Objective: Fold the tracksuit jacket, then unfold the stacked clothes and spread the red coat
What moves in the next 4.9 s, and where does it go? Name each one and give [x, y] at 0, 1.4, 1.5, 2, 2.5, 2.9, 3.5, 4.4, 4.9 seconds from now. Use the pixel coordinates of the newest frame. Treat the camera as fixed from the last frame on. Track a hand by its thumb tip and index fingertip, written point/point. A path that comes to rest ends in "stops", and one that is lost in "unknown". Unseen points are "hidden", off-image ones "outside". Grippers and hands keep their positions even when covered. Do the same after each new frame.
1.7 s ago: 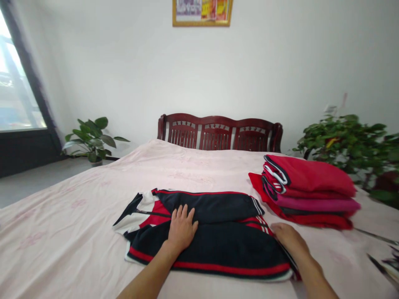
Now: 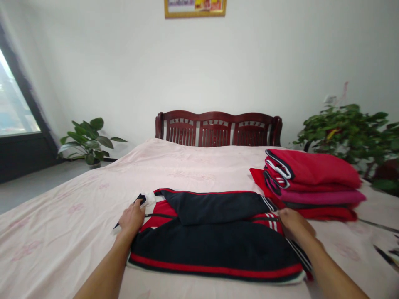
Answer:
left hand: [142, 206]/[141, 200] [190, 207]/[185, 196] [187, 206]/[181, 195] [179, 201]/[172, 192] stops

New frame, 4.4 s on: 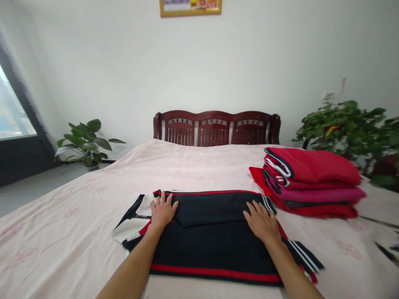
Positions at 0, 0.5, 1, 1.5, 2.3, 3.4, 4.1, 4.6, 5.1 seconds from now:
red, navy and white tracksuit jacket: [212, 234] [212, 234] [212, 234] [212, 234] [212, 234] [201, 233] [196, 232] [187, 233] [186, 232]

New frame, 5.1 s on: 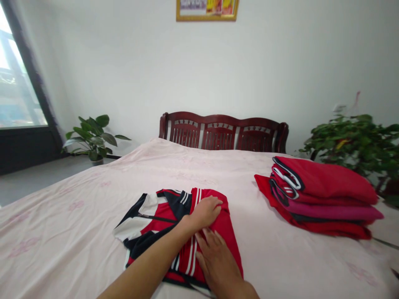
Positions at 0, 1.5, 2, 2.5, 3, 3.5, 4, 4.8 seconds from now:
red, navy and white tracksuit jacket: [187, 237] [190, 243] [195, 248] [204, 247] [201, 235] [197, 243] [193, 239] [189, 238]
left hand: [219, 206]/[222, 203] [207, 214]/[205, 201] [204, 221]/[200, 206] [224, 217]/[222, 204] [189, 194]/[197, 192] [195, 238]/[194, 219] [180, 220]/[176, 204] [179, 214]/[176, 214]
right hand: [198, 256]/[194, 233] [206, 240]/[198, 232] [226, 227]/[221, 214] unknown

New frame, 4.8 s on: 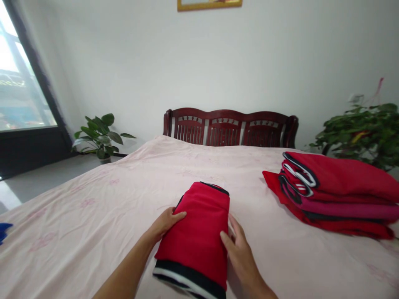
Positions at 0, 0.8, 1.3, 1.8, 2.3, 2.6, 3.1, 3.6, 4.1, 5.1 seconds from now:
red, navy and white tracksuit jacket: [198, 235] [226, 228] [352, 140] [352, 153] [352, 168] [351, 171] stops
left hand: [187, 211]/[184, 211] [194, 209]/[200, 209] [196, 215]/[190, 205] [195, 219]/[191, 208] [192, 222]/[195, 212] [196, 226]/[196, 213] [183, 230]/[180, 214] [179, 226]/[180, 214] [178, 225]/[179, 214] [176, 224]/[179, 213]
right hand: [219, 231]/[220, 218] [242, 209]/[238, 200] [385, 147]/[358, 149] unknown

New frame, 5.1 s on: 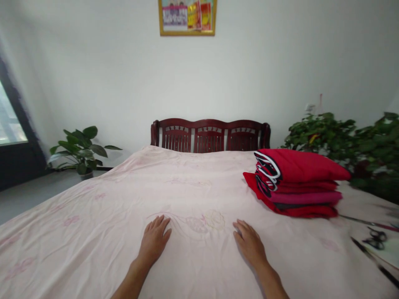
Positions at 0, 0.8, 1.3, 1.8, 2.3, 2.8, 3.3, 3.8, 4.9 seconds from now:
red, navy and white tracksuit jacket: [300, 167] [300, 167] [300, 167] [300, 167] [300, 167] [298, 164] [237, 224] [234, 234] [192, 237]
left hand: [167, 229]/[169, 219] [167, 229]/[169, 219] [167, 229]/[169, 219] [168, 228]/[170, 219] [168, 226]/[170, 218] [168, 226]/[170, 218] [165, 220]/[166, 212] [166, 217]/[167, 213] [135, 201]/[133, 192]
right hand: [237, 231]/[234, 224] [238, 232]/[233, 224] [238, 232]/[232, 224] [239, 230]/[234, 221] [280, 183]/[290, 171] [282, 172]/[283, 167] [219, 187]/[217, 179] [235, 207]/[235, 208] [241, 211]/[239, 208]

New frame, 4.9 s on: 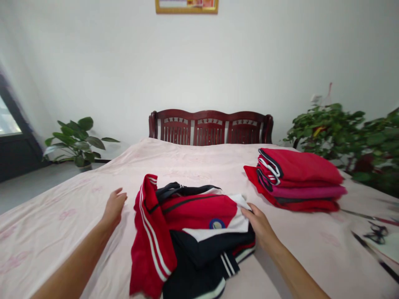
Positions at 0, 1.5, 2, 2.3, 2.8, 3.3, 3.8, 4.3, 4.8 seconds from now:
red, navy and white tracksuit jacket: [190, 233] [225, 227] [103, 147] [103, 168] [103, 199] stops
folded red jacket with navy trim: [300, 167] [300, 167] [300, 167] [300, 167] [300, 167] [300, 167] [298, 165] [249, 206] [230, 223]
left hand: [131, 195]/[129, 186] [225, 179]/[223, 175] [112, 119]/[115, 120] unknown
right hand: [242, 206]/[239, 202] [237, 176]/[236, 167] [242, 223]/[240, 217] [239, 227]/[234, 220] [238, 229]/[232, 224] [255, 206]/[252, 201] [292, 175]/[287, 164] [233, 182]/[230, 174] [245, 210]/[244, 211]

